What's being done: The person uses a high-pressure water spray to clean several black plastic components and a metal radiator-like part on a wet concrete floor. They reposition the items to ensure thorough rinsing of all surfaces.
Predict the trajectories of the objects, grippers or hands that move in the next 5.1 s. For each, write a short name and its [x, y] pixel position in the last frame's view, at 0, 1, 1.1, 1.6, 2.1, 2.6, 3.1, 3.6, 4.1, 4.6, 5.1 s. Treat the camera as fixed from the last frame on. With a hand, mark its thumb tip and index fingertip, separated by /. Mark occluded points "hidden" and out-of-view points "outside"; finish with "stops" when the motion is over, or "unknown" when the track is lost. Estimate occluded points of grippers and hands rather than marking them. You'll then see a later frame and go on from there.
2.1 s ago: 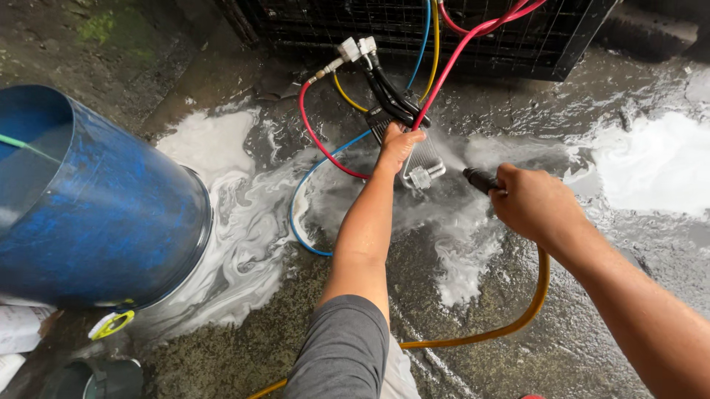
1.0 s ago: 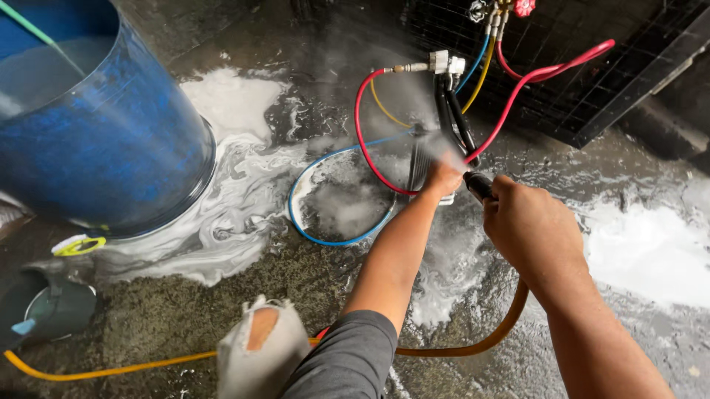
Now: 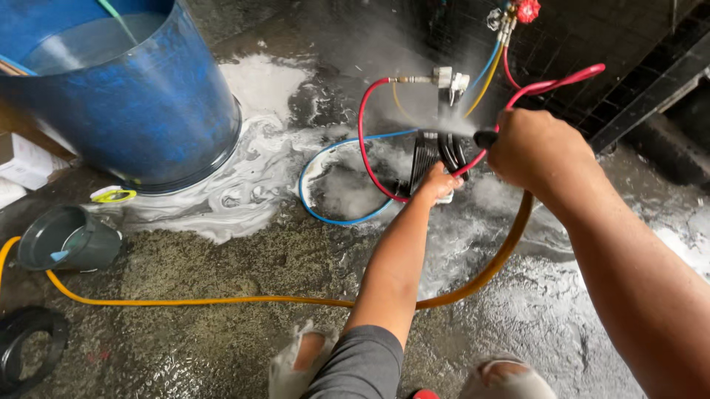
black spray nozzle on yellow hose: [487, 140] [518, 230] [515, 237] [505, 257] [499, 265] [498, 256] [491, 247] [485, 245] [490, 238] [497, 224] [491, 219]
metal radiator-like core with black pipes: [436, 162] [453, 164] [456, 164] [458, 161] [467, 159] [472, 164] [472, 168] stops
left hand: [462, 184]/[454, 172] [474, 170]/[474, 169] [479, 154]/[479, 164] [486, 147]/[475, 144] [498, 146]/[480, 105] [497, 152]/[504, 144] [499, 166]/[503, 143] [500, 165]/[506, 140] [502, 164]/[508, 139] [509, 144]/[508, 134] [516, 137]/[509, 133]
right hand: [497, 146]/[508, 144] [527, 249]/[539, 252] [520, 255]/[531, 259] [508, 274]/[516, 279] [503, 280]/[512, 285] [502, 272]/[509, 276] [492, 259]/[500, 263] [491, 259]/[499, 262] [497, 253]/[504, 260] [499, 241]/[505, 248] [495, 236]/[502, 243]

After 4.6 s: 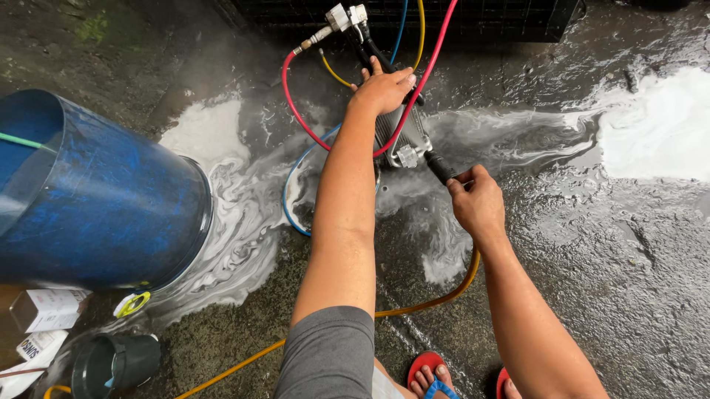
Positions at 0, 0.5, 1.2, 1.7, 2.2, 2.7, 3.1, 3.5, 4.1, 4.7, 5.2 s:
black spray nozzle on yellow hose: [439, 167] [428, 168] [409, 156] [438, 164] [459, 183] [464, 187] [464, 197] [461, 194] [445, 212] [455, 207] [453, 203]
left hand: [413, 78]/[410, 67] [414, 68]/[410, 65] [413, 68]/[408, 64] [414, 65]/[410, 64] [415, 65]/[412, 62] [414, 66]/[411, 63] [410, 63]/[407, 62] stops
right hand: [449, 183]/[460, 185] [439, 183]/[452, 184] [417, 166]/[429, 167] [451, 178]/[462, 180] [469, 192]/[480, 195] [471, 199]/[479, 204] [473, 206]/[483, 209] [472, 201]/[482, 205] [456, 219]/[466, 222] [463, 215]/[473, 220] [465, 213]/[476, 218]

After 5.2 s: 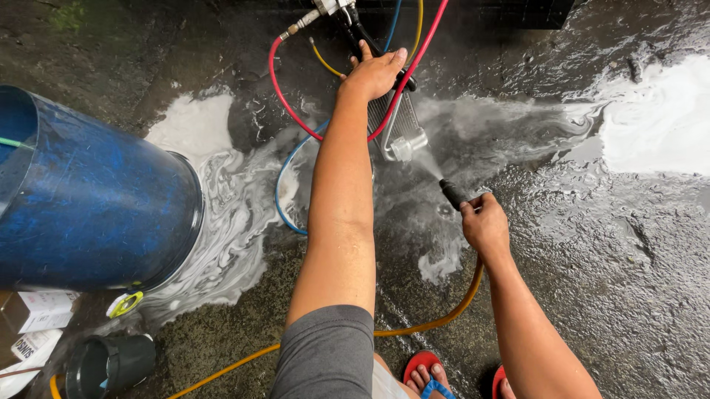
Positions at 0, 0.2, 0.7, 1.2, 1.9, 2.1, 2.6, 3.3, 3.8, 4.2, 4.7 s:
black spray nozzle on yellow hose: [453, 194] [451, 195] [445, 195] [455, 191] [443, 176] [441, 173] [432, 172] [466, 285] [538, 229] [502, 98] hidden
metal radiator-like core with black pipes: [392, 112] [392, 111] [392, 113] [393, 114] [392, 115] [391, 114] [391, 111] [381, 126] [381, 121] [381, 120] [361, 117]
left hand: [403, 50]/[399, 49] [403, 50]/[399, 49] [404, 52]/[401, 50] [403, 53]/[400, 50] [404, 55]/[401, 52] [404, 55]/[400, 52] [405, 57]/[401, 54] [407, 76]/[402, 71] [401, 76]/[398, 69] [386, 83]/[379, 73] [346, 103]/[309, 79]
right hand: [464, 204]/[476, 209] [464, 205]/[475, 209] [457, 206]/[467, 211] [464, 203]/[474, 208] [453, 191]/[463, 196] [452, 188]/[461, 194] [445, 184]/[457, 187] [481, 298]/[503, 302] [569, 260]/[595, 262] [550, 105]/[574, 105] unknown

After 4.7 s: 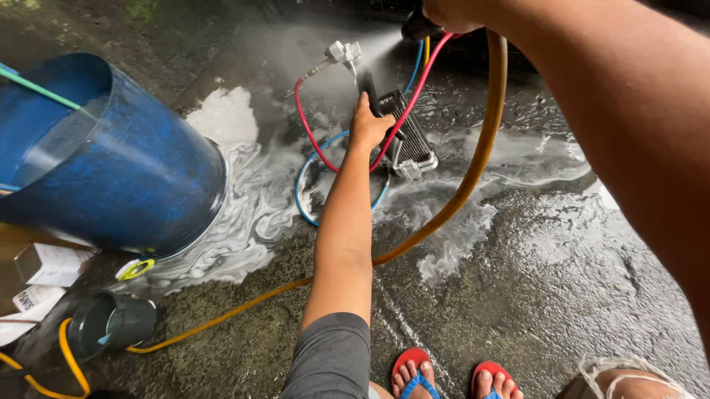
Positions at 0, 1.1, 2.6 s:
black spray nozzle on yellow hose: hidden [422, 147] [481, 170]
metal radiator-like core with black pipes: [402, 132] [380, 162] [386, 166]
left hand: [392, 117]/[362, 91] [345, 149]/[349, 123] [346, 153]/[345, 133]

